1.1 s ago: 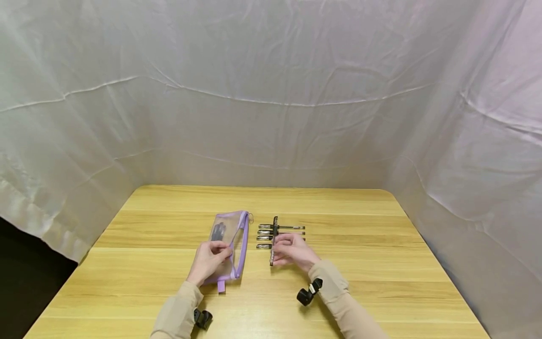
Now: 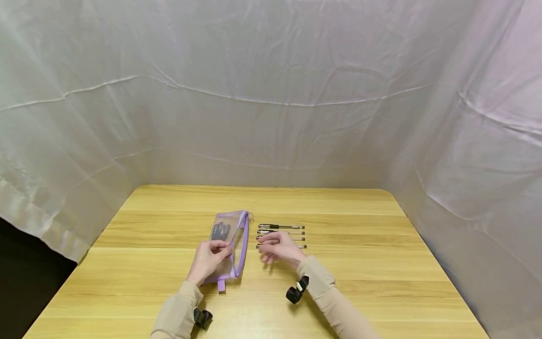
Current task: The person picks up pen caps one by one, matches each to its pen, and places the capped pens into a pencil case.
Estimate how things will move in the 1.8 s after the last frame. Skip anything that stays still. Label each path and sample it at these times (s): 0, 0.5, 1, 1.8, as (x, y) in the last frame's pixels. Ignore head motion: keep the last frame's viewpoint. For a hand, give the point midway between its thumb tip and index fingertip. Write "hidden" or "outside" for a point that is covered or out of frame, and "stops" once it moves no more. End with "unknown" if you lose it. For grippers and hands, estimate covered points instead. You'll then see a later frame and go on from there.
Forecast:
right hand: (260, 245) (288, 248) stops

